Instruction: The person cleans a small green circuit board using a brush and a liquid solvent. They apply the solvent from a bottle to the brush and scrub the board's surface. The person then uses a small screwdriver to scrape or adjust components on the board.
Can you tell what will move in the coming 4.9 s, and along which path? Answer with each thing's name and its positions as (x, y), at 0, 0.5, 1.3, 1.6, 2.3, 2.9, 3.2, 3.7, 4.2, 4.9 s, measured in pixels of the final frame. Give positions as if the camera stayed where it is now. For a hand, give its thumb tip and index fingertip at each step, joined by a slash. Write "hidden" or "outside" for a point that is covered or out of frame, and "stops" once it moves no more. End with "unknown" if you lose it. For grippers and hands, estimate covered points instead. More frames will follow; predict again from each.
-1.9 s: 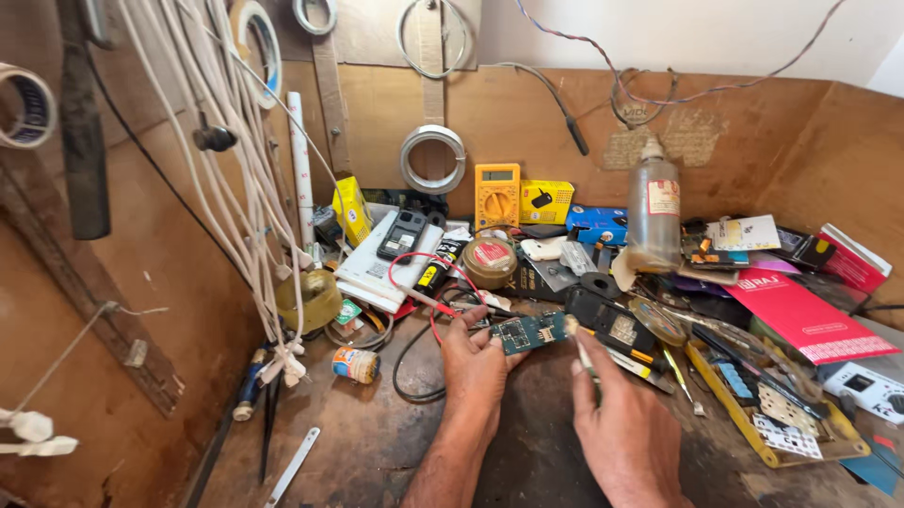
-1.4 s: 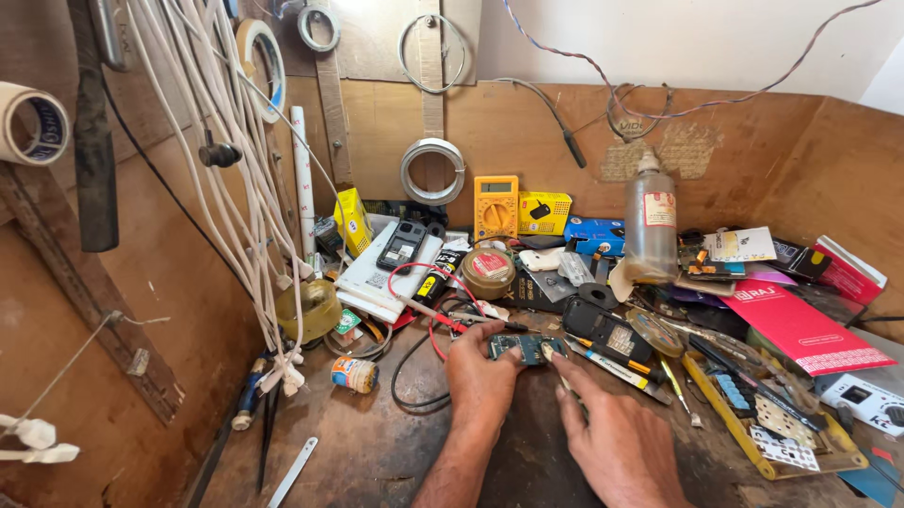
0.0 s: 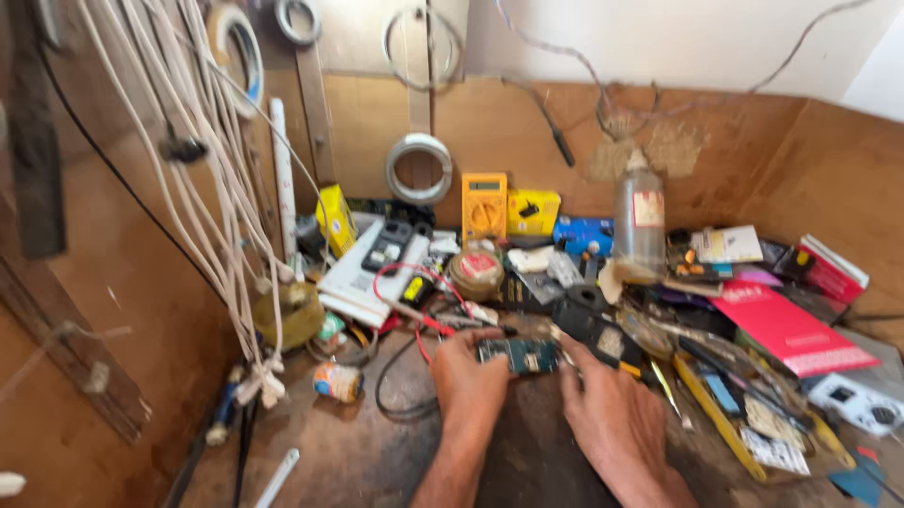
small green circuit board: (520, 356) (516, 356) (507, 338) (517, 331) (526, 356) (526, 352) (525, 353) (528, 360) (530, 362) (534, 366)
small black and gold screwdriver: (616, 364) (616, 364) (616, 364) (616, 364) (616, 364) (616, 364) (616, 364) (613, 364) (655, 359) (661, 332)
left hand: (502, 358)/(498, 336) (499, 365)/(505, 340) (497, 341)/(487, 319) (511, 344)/(502, 322) (508, 331)/(535, 333) (519, 344)/(510, 304) (519, 346)/(503, 304) (515, 339)/(508, 309) (513, 334)/(513, 303) (520, 345)/(524, 311)
right hand: (566, 372)/(564, 336) (559, 375)/(559, 334) (566, 372)/(576, 350) (568, 359)/(583, 335) (636, 336)/(635, 326) (635, 395)/(649, 389) (628, 386)/(645, 381) (642, 387)/(651, 372) (657, 347)/(670, 335) (624, 343)/(626, 331)

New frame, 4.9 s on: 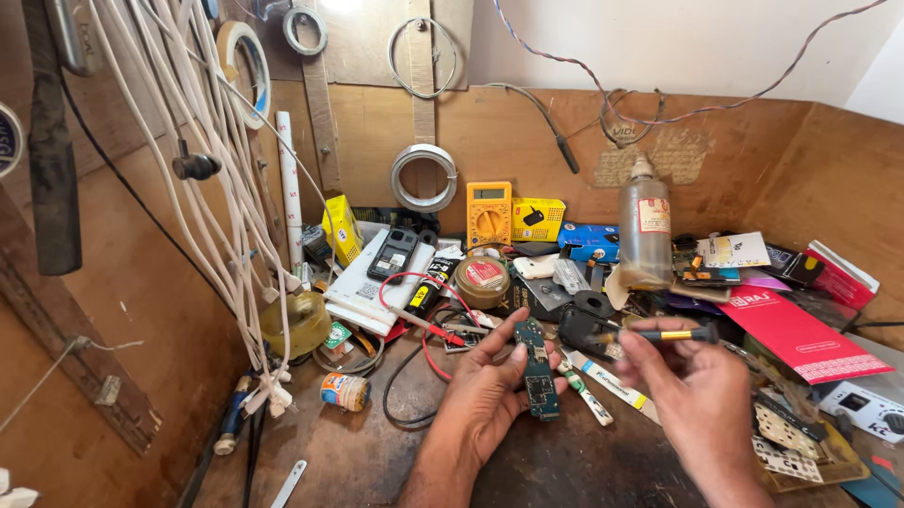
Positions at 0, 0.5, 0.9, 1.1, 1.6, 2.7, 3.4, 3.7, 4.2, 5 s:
small green circuit board: (537, 368) (532, 365) (534, 371) (535, 370) (536, 371) (536, 373) (519, 369) (517, 356) stops
small black and gold screwdriver: (664, 334) (595, 329) (584, 349) (585, 349) (586, 350) (583, 352) (611, 347) (604, 350) (588, 358) (580, 362)
left hand: (522, 348)/(525, 313) (518, 344)/(524, 312) (519, 346)/(533, 315) (520, 347)/(534, 316) (521, 347)/(535, 317) (521, 347)/(534, 320) (517, 350)/(521, 319) (509, 362)/(505, 341) (504, 353)/(501, 338) (502, 351)/(500, 335)
right hand: (626, 344)/(628, 332) (563, 331)/(568, 320) (555, 344)/(555, 330) (555, 342)/(555, 332) (554, 343)/(556, 331) (555, 342)/(554, 333) (574, 335)/(574, 325) (569, 338)/(572, 332) (557, 350)/(561, 343) (549, 352)/(553, 348)

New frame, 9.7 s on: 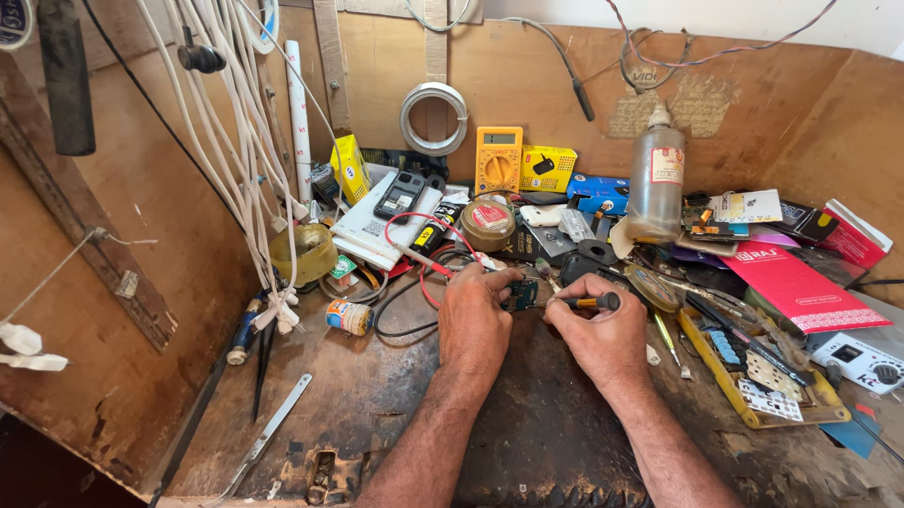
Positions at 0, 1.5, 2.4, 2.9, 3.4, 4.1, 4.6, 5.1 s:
small green circuit board: (518, 295) (506, 265) (515, 274) (508, 270) (511, 278) (517, 287) (519, 287) (527, 292)
small black and gold screwdriver: (583, 302) (598, 294) (584, 303) (574, 305) (570, 308) (557, 309) (559, 310) (588, 301)
left hand: (499, 296)/(514, 274) (497, 266)/(496, 248) (503, 261)/(530, 268) (479, 259)/(528, 260) (482, 261)/(533, 263) (494, 267)/(530, 276) (496, 270)/(526, 275) (508, 272)/(537, 286)
right hand: (554, 304)/(557, 306) (574, 280)/(574, 272) (552, 288)/(562, 255) (544, 297)/(550, 261) (537, 299)/(547, 263) (520, 320)/(534, 269) (517, 310)/(535, 267) (550, 284)/(567, 254)

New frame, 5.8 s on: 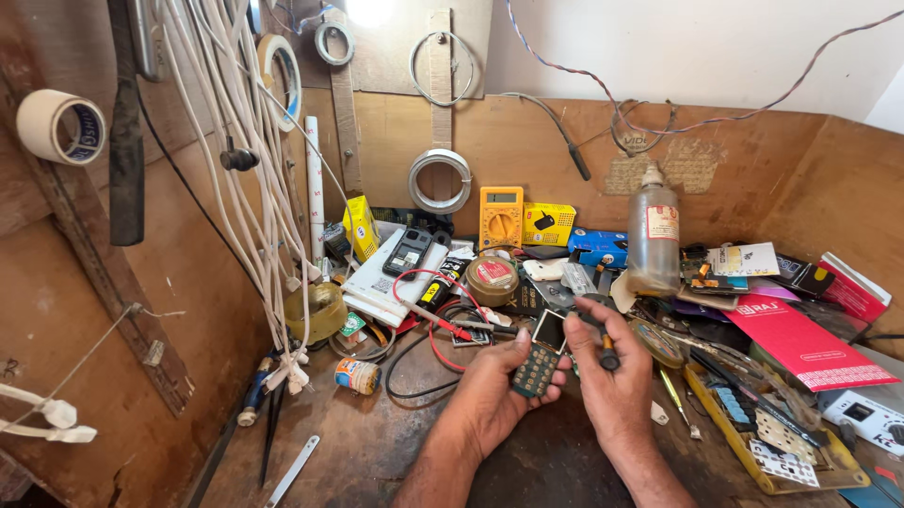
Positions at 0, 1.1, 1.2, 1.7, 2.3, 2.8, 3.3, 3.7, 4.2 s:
small green circuit board: (541, 354) (537, 339) (536, 339) (542, 339) (544, 338) (527, 326) (517, 330) (504, 338) (498, 343)
small black and gold screwdriver: (603, 339) (597, 342) (594, 340) (598, 341) (606, 341) (597, 344) (558, 362) (541, 376) (601, 352)
left hand: (522, 331)/(555, 346) (529, 319)/(528, 313) (529, 319)/(526, 313) (534, 322)/(530, 316) (537, 335)/(533, 321) (503, 315)/(510, 307) (517, 317)/(524, 323) (522, 328)/(523, 327) (476, 317)/(498, 305)
right hand: (574, 322)/(574, 307) (554, 332)/(557, 326) (551, 333)/(556, 325) (553, 331)/(561, 326) (553, 329)/(563, 327) (547, 340)/(557, 321) (526, 365)/(529, 341) (516, 387)/(523, 373) (571, 331)/(574, 323)

